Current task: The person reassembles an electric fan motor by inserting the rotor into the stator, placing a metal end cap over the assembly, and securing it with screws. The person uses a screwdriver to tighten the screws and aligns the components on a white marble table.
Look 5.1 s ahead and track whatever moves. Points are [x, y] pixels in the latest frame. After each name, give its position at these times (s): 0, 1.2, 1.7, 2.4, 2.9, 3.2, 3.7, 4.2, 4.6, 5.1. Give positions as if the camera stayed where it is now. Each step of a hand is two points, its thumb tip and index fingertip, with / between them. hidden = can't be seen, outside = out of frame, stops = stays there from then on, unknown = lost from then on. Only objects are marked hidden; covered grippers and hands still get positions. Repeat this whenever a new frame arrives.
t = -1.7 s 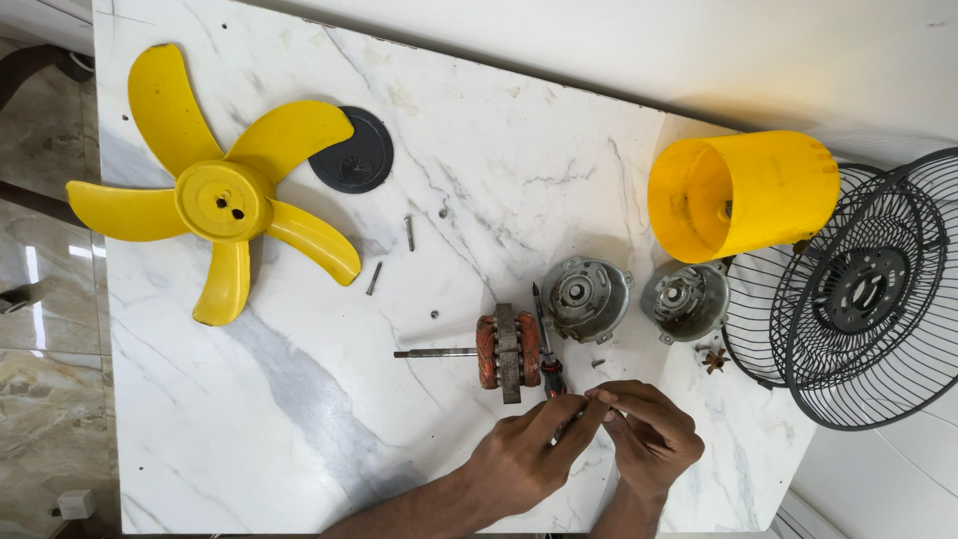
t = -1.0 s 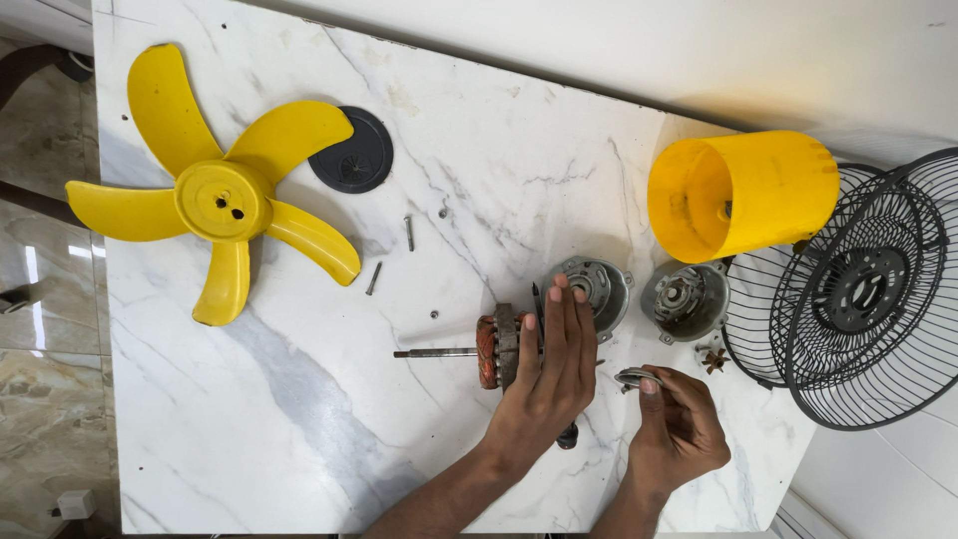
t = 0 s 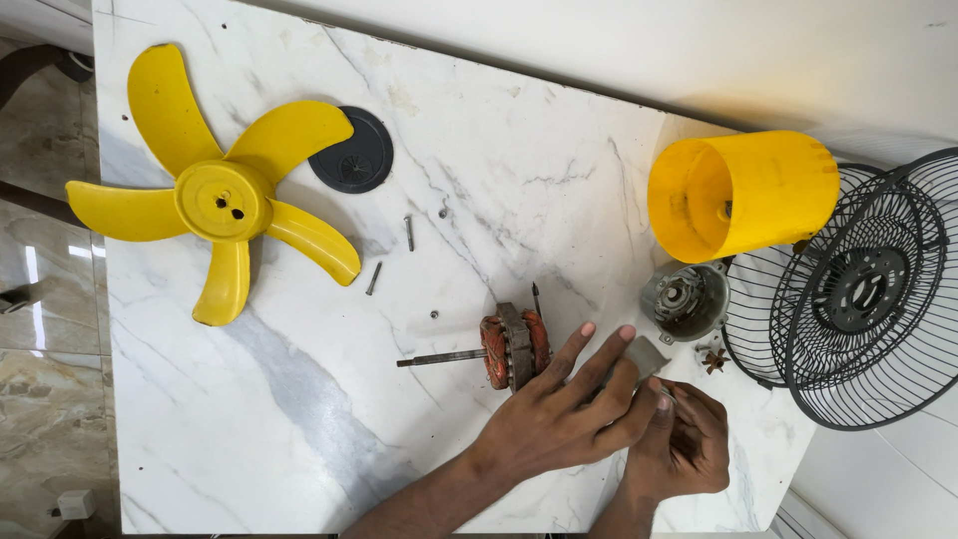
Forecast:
gray metal motor end cap: [629, 364] [613, 401] [603, 387] [602, 386] [603, 388] [602, 397] [604, 410] [602, 409] [605, 415] [603, 407]
left hand: [637, 403]/[648, 382] [611, 429]/[631, 389] [601, 416]/[626, 375] [595, 416]/[621, 378] [595, 434]/[617, 375] [594, 428]/[621, 387] [600, 453]/[642, 426] [605, 462]/[627, 439] [591, 449]/[620, 432] [583, 438]/[626, 412]
right hand: [666, 389]/[678, 390] [626, 401]/[625, 392] [697, 400]/[635, 375] [686, 408]/[642, 400] [606, 420]/[608, 411] [594, 421]/[608, 406] [612, 446]/[618, 414] [619, 438]/[607, 417] [602, 413]/[606, 412] [588, 395]/[603, 393]

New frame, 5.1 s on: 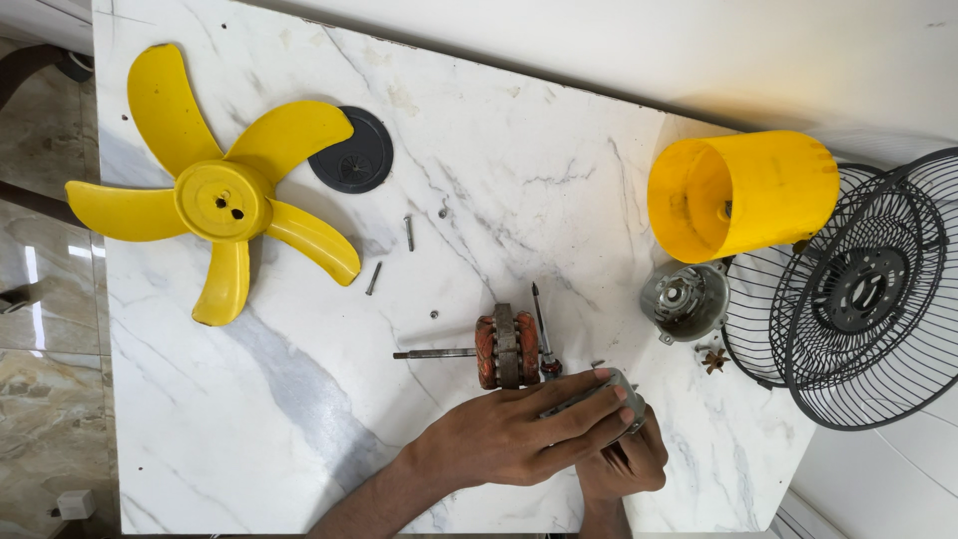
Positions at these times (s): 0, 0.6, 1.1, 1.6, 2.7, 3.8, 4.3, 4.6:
left hand: [582, 438]/[626, 412] [586, 440]/[623, 422] [595, 439]/[628, 416] [588, 427]/[624, 399] [579, 430]/[621, 404] [565, 428]/[617, 396] stops
right hand: [588, 396]/[603, 394] [573, 399]/[606, 394] [563, 404]/[602, 395] [577, 398]/[605, 395] [572, 397]/[591, 397] [571, 405]/[586, 406] [572, 403]/[601, 403] [576, 400]/[611, 398]

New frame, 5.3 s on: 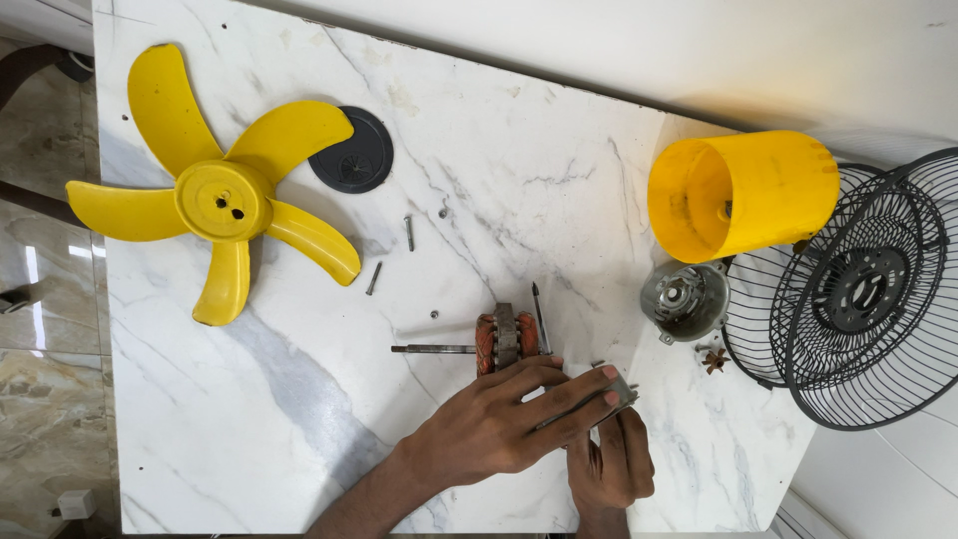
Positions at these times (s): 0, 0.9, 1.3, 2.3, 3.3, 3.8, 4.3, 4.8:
gray metal motor end cap: [593, 401] [593, 401] [595, 408] [599, 410] [602, 424] [600, 410] stops
left hand: [565, 428]/[614, 392] [570, 434]/[611, 396] [567, 435]/[611, 402] [580, 435]/[616, 413] [566, 448]/[612, 423] [579, 437]/[617, 411] [578, 437]/[614, 416] [577, 434]/[613, 406]
right hand: [576, 400]/[601, 393] [576, 404]/[580, 413] [588, 403]/[600, 401] [580, 401]/[601, 397] [591, 414]/[602, 436] [582, 402]/[598, 405] [566, 405]/[587, 397] [562, 407]/[578, 404]

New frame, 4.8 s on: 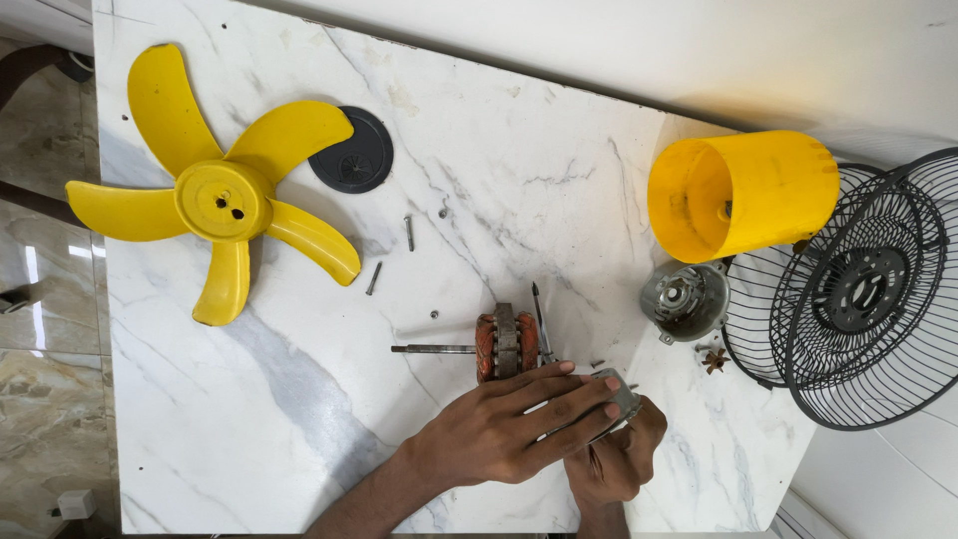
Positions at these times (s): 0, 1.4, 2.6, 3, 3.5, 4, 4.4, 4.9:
gray metal motor end cap: [597, 409] [602, 426] [614, 433] [648, 427] [629, 400] [627, 393] [663, 385] [662, 390]
left hand: [577, 434]/[613, 406] [559, 438]/[614, 410] [570, 448]/[615, 427] [592, 489]/[615, 415] [579, 445]/[573, 369] [497, 351]/[505, 302] [509, 393]/[494, 313] [505, 395]/[501, 320]
right hand: [562, 408]/[578, 404] [594, 436]/[601, 432] [599, 422]/[615, 404] [641, 415]/[662, 403] [638, 393]/[651, 377] [678, 412]/[657, 372] [726, 403]/[687, 358] [723, 416]/[688, 354]

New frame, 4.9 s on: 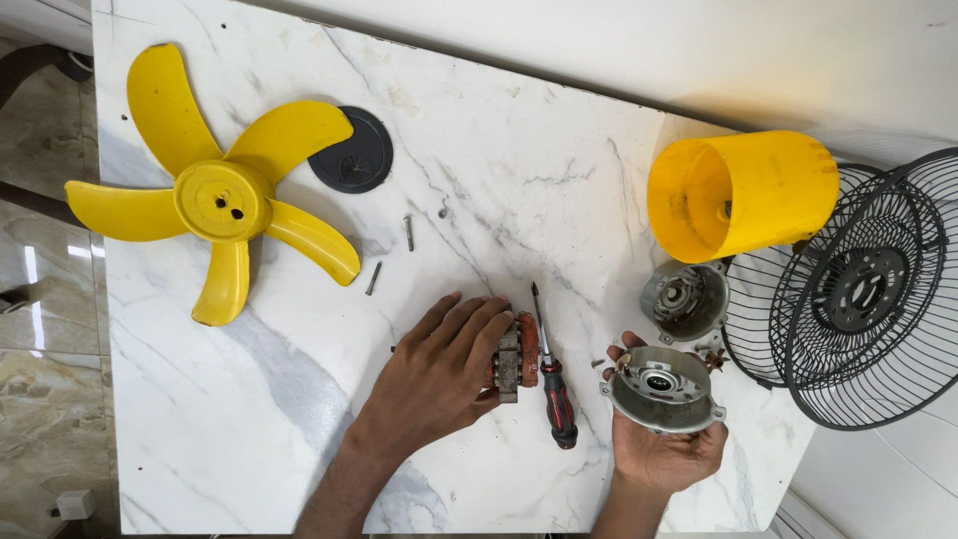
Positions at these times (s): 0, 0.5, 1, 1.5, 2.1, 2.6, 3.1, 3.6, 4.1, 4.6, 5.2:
gray metal motor end cap: [662, 389] [648, 393] [645, 386] [605, 385] [593, 383] stops
copper-wound motor stator with rotor shaft: [507, 352] [508, 353] [509, 360] [542, 410] [561, 403] [558, 396] [560, 392] stops
left hand: [504, 395]/[500, 320] [514, 392]/[509, 322] [506, 399]/[502, 324] [524, 441]/[535, 368] [549, 408]/[552, 372] [557, 405]/[562, 372] [566, 409]/[568, 375] [565, 413]/[564, 374] stops
right hand: [722, 416]/[687, 354] [710, 417]/[667, 353] [701, 411]/[657, 342] [652, 404]/[612, 340] [629, 412]/[595, 341] [613, 415]/[594, 340] [609, 422]/[595, 336] [610, 430]/[594, 338] [610, 421]/[589, 336] [607, 429]/[590, 338] [598, 432]/[590, 338]

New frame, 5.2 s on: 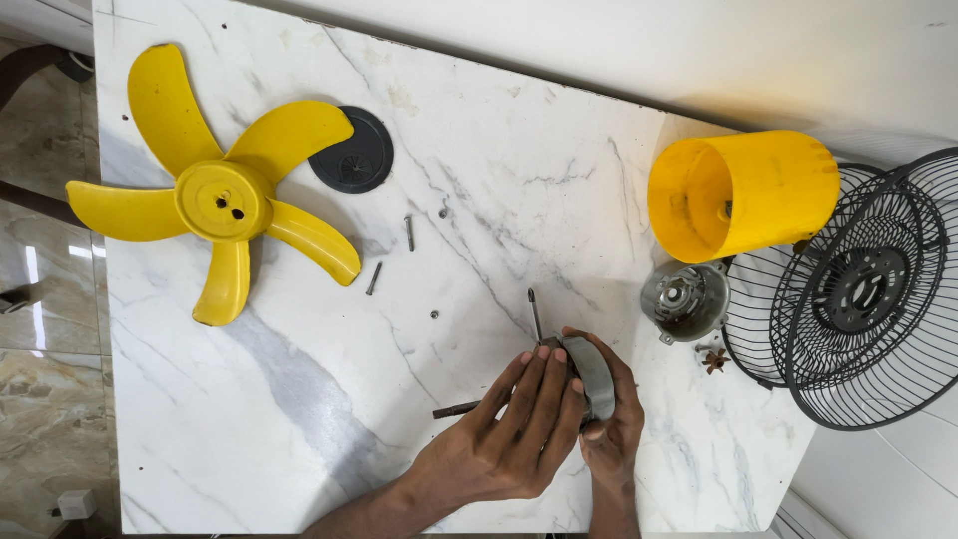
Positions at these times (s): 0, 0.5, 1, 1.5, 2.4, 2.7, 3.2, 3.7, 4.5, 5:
right hand: [599, 434]/[591, 339] [593, 438]/[608, 341] [607, 440]/[608, 345] [598, 442]/[604, 343] [596, 445]/[604, 347] [594, 441]/[599, 346] [593, 445]/[600, 345] [588, 444]/[611, 348] stops

